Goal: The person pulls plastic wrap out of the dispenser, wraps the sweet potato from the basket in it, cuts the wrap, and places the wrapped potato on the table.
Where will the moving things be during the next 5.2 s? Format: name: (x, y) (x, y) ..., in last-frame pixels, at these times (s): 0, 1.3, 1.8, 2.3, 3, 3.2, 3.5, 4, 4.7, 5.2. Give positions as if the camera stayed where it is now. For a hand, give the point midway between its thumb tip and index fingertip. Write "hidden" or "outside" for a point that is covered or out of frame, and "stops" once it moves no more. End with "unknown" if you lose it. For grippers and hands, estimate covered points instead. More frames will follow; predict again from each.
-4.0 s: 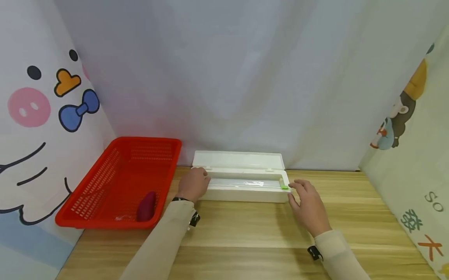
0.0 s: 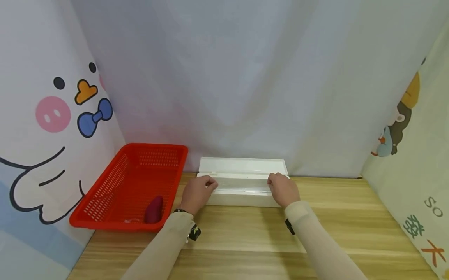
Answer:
clear plastic wrap sheet: (243, 187) (245, 189) (246, 188) (246, 184) (245, 180) (245, 179) (246, 177) (246, 176) (245, 173) (245, 170)
left hand: (215, 181) (211, 185) (211, 183) (212, 177) (210, 169) (209, 167) (209, 165) (208, 161) (207, 156) (206, 151)

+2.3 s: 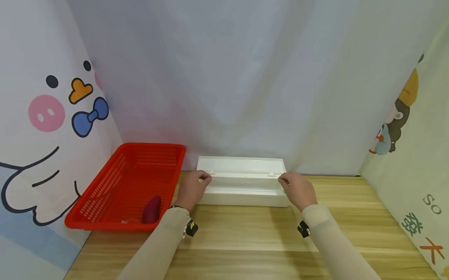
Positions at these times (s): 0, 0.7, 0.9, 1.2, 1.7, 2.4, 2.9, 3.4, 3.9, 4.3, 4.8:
clear plastic wrap sheet: (244, 184) (244, 179) (243, 179) (244, 177) (244, 175) (243, 172) (243, 170) (244, 168) stops
left hand: (210, 177) (208, 168) (207, 166) (207, 164) (205, 161) (204, 155) (204, 151) (204, 150) (203, 147) (203, 145) (203, 143)
right hand: (273, 179) (275, 169) (274, 167) (274, 165) (275, 162) (277, 156) (278, 150) (278, 149) (278, 147) (279, 144) (280, 142)

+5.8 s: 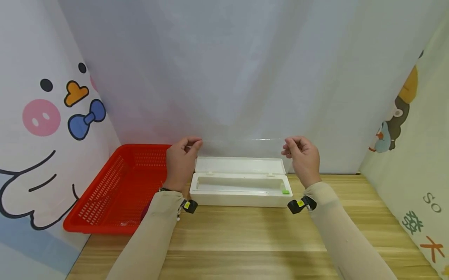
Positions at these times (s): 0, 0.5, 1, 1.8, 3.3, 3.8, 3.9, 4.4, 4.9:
clear plastic wrap sheet: (242, 163) (243, 163) (243, 161) (243, 156) (233, 187) (236, 227) (238, 232) (239, 234) (238, 237)
left hand: (201, 141) (202, 140) (201, 137) (198, 127) (181, 171) (184, 240) (188, 250) (196, 265) (192, 273)
right hand: (280, 140) (283, 140) (284, 137) (286, 129) (278, 192) (278, 240) (279, 247) (276, 272) outside

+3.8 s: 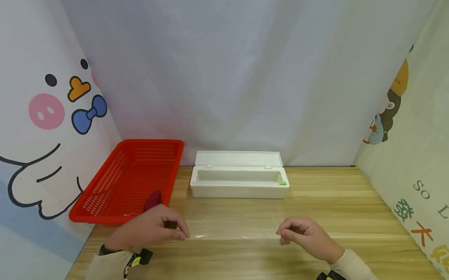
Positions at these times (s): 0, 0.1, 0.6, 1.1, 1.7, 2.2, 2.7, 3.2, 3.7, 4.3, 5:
clear plastic wrap sheet: (236, 216) (237, 222) (240, 227) (237, 230) (236, 224) (237, 225) (236, 224) (254, 216) stops
left hand: (186, 228) (190, 237) (197, 252) (194, 261) (197, 237) (205, 255) (203, 251) (196, 191) (195, 188) (196, 192) (253, 169)
right hand: (275, 227) (277, 234) (274, 258) (272, 266) (274, 253) (271, 271) (277, 247) (282, 184) (279, 184) (274, 177) (274, 180)

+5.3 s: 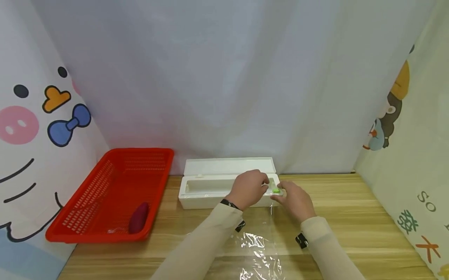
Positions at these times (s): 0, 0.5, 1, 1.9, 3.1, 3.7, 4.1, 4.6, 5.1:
left hand: (262, 183) (271, 190) (271, 188) (268, 188) (262, 188) (264, 188) (263, 189) (261, 189) (243, 189)

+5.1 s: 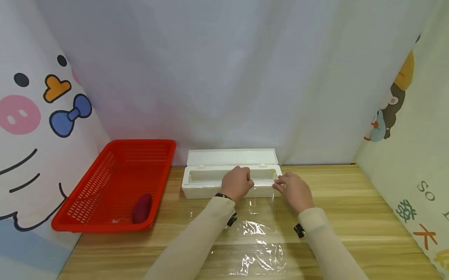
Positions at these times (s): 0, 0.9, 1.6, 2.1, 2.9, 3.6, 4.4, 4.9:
purple sweet potato: (142, 208) (142, 208) (142, 208) (142, 208) (142, 209) (154, 165) (235, 218) (239, 221)
left hand: (245, 180) (194, 168) (146, 193) (144, 194) (149, 195) (151, 153) (225, 208) (228, 212)

